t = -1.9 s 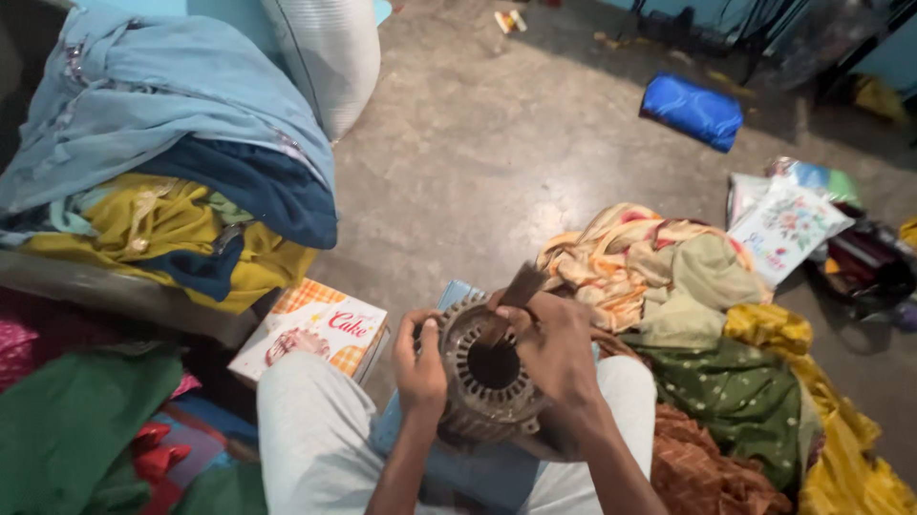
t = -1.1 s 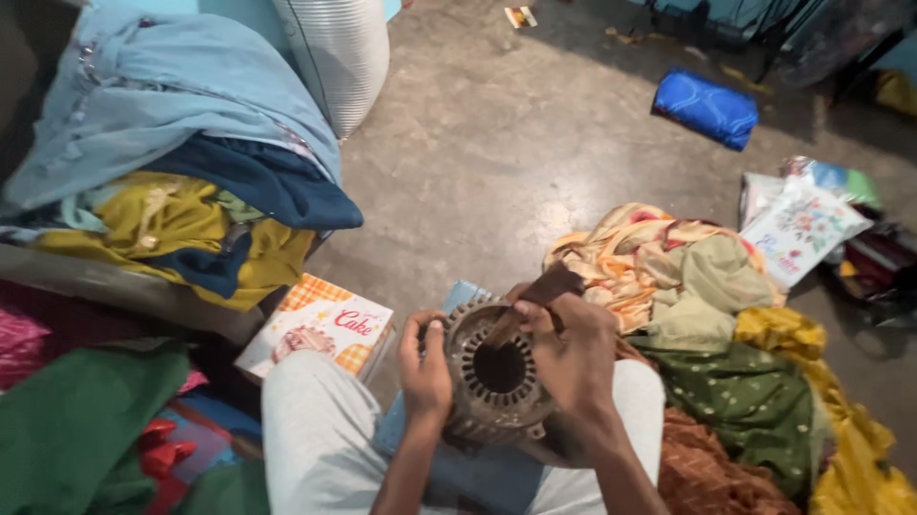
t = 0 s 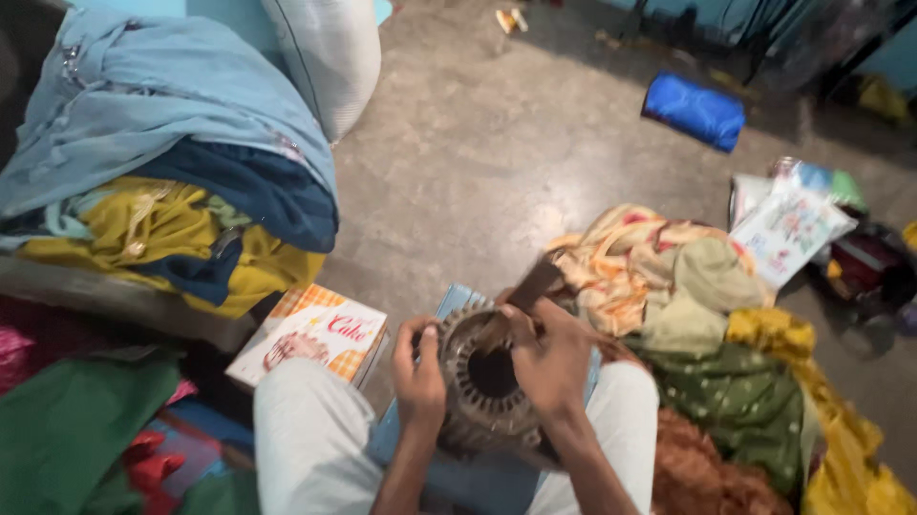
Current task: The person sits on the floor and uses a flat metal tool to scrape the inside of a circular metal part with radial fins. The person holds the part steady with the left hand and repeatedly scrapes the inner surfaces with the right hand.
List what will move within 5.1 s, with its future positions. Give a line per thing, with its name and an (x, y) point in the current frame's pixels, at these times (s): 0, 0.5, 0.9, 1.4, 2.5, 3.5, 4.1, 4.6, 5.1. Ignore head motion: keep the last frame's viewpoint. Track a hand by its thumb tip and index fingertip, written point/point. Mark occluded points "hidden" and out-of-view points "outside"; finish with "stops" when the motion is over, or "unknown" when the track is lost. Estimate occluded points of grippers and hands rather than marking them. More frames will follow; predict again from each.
flat metal file: (519, 302) (503, 317) (591, 290) (536, 329) (516, 296) (536, 291) (529, 277) (546, 297) (536, 307)
round finned metal motor housing: (491, 378) (490, 382) (499, 380) (500, 377) (500, 369) (504, 371) stops
left hand: (427, 329)/(437, 323) (431, 331)/(439, 327) (433, 330)/(442, 326) (434, 328)/(444, 323) (439, 322)/(446, 318) (442, 322)/(448, 318) (452, 326)/(456, 325) (449, 324)/(454, 320) (448, 324)/(451, 319)
right hand: (503, 312)/(501, 302) (501, 310)/(519, 329) (573, 293)/(569, 283) (515, 347)/(516, 331) (496, 328)/(508, 313) (538, 261)/(529, 303) (533, 244)/(527, 270) (542, 250)/(534, 279) (544, 254)/(537, 285)

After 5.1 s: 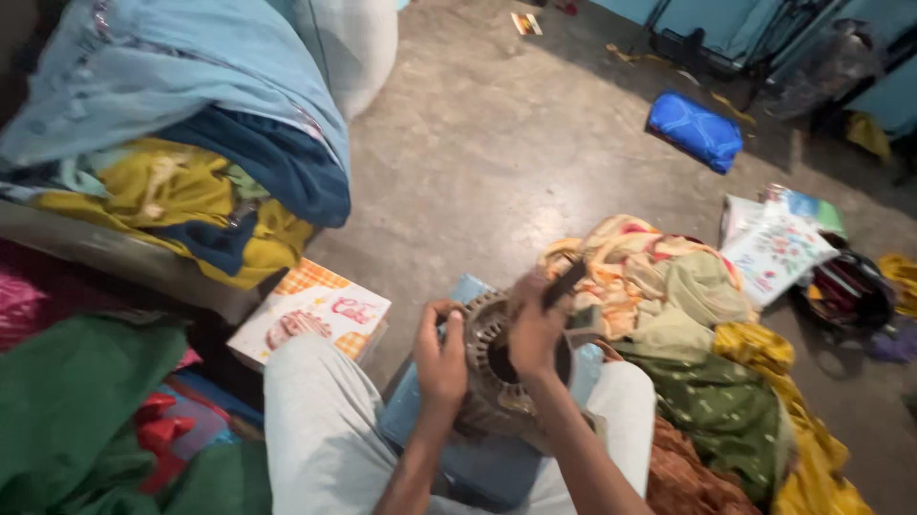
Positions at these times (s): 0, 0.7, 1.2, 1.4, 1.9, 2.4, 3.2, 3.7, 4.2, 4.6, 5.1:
flat metal file: (545, 302) (611, 288) (532, 315) (526, 313) (538, 300) (516, 307) (521, 301) (582, 336) (546, 306) (539, 308) (536, 312)
round finned metal motor housing: (510, 366) (503, 367) (498, 364) (498, 365) (499, 364) (495, 369) stops
left hand: (453, 313)/(457, 308) (447, 312)/(454, 309) (443, 311)/(450, 309) (442, 312)/(450, 309) (441, 315)/(446, 310) (441, 317)/(450, 316) (438, 314)/(445, 311) (456, 303)/(449, 289) (479, 295)/(484, 287) stops
right hand: (557, 252)/(546, 281) (653, 250)/(616, 293) (514, 324)/(519, 313) (521, 314)/(522, 303) (525, 301)/(525, 299) (520, 301)/(527, 303) (521, 300)/(519, 296) (601, 320)/(595, 313) (553, 302)/(552, 297) (533, 304)/(532, 299) (530, 309)/(530, 305)

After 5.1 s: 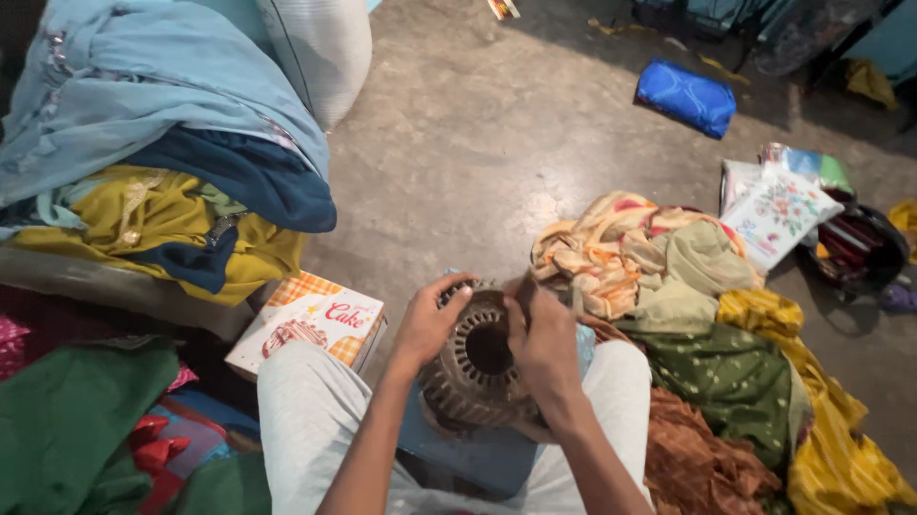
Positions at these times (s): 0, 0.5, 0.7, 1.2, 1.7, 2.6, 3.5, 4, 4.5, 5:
flat metal file: (521, 300) (535, 314) (530, 327) (529, 295) (518, 302) (533, 312) (519, 294) (514, 302) (496, 299) (515, 287)
right hand: (515, 298)/(515, 294) (515, 327)/(519, 315) (514, 340)/(519, 321) (510, 312)/(519, 295) (520, 299)/(516, 293) (532, 311)/(526, 306) (510, 295)/(505, 293) (509, 305)/(501, 297) (510, 300)/(504, 296) (508, 291)/(506, 282)

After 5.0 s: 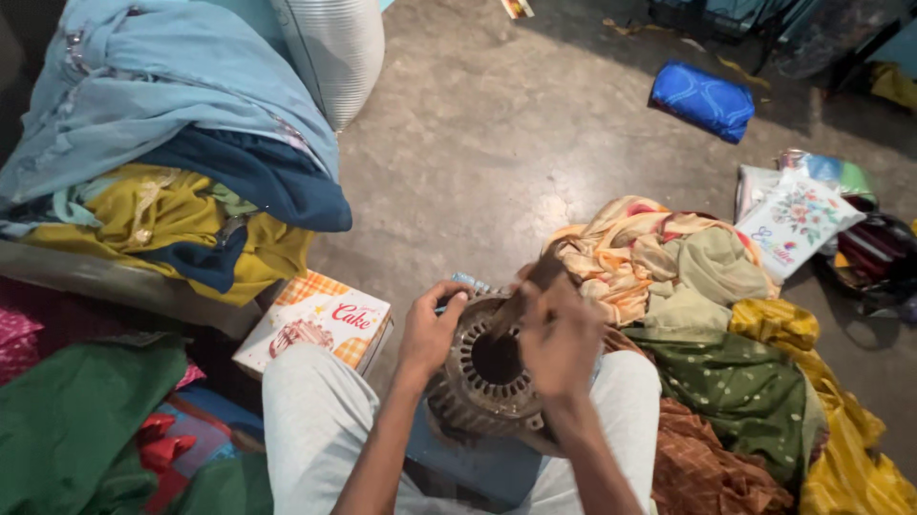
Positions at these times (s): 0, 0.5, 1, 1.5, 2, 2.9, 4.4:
flat metal file: (524, 293) (534, 302) (538, 365) (513, 352) (552, 353) (531, 369) (524, 354)
right hand: (518, 297)/(515, 288) (550, 296)/(549, 294) (531, 368)/(529, 374) (496, 361)/(502, 368) (517, 375)/(522, 373) (506, 367)/(509, 380) (528, 360)/(521, 367)

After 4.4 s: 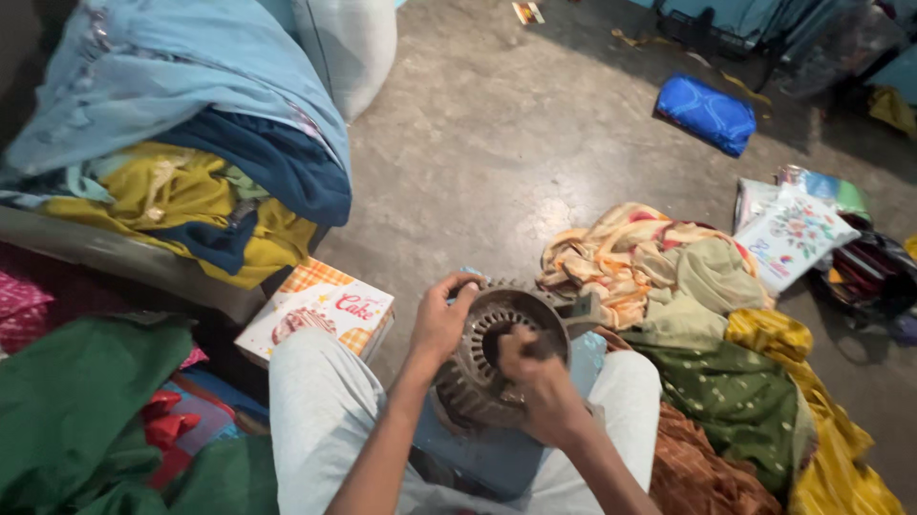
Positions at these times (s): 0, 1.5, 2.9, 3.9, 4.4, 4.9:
flat metal file: (527, 351) (636, 386) (567, 302) (540, 354) (580, 346) (560, 354)
right hand: (531, 357)/(523, 364) (677, 406)/(631, 374) (634, 308)/(564, 307) (550, 337)/(537, 372) (592, 341)/(561, 364) (573, 346)/(551, 373)

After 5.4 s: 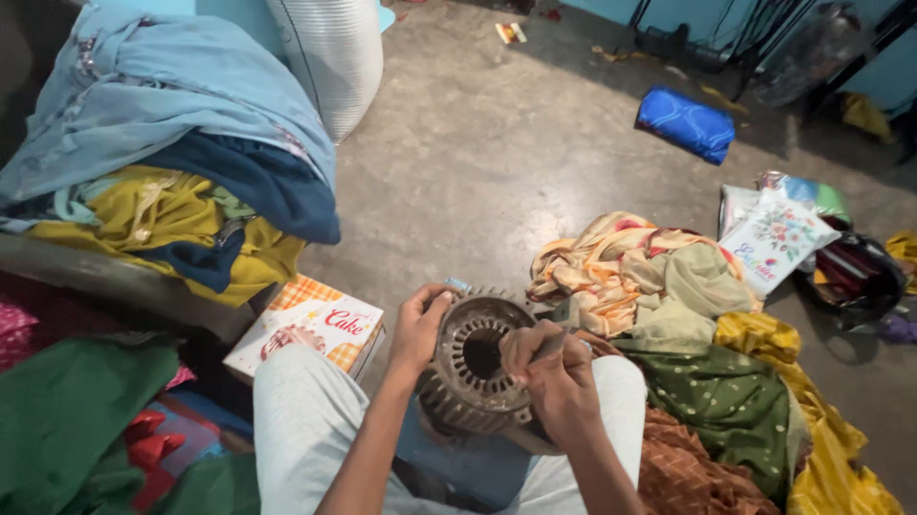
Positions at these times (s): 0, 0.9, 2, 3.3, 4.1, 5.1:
flat metal file: (539, 353) (522, 351) (518, 360) (585, 376) (518, 381) (548, 381)
left hand: (447, 295)/(458, 295) (446, 296)/(457, 296) (462, 303)/(453, 292) stops
right hand: (540, 345)/(523, 370) (541, 336)/(510, 363) (523, 346)/(506, 375) (600, 372)/(574, 389) (519, 361)/(515, 387) (508, 393)/(518, 409)

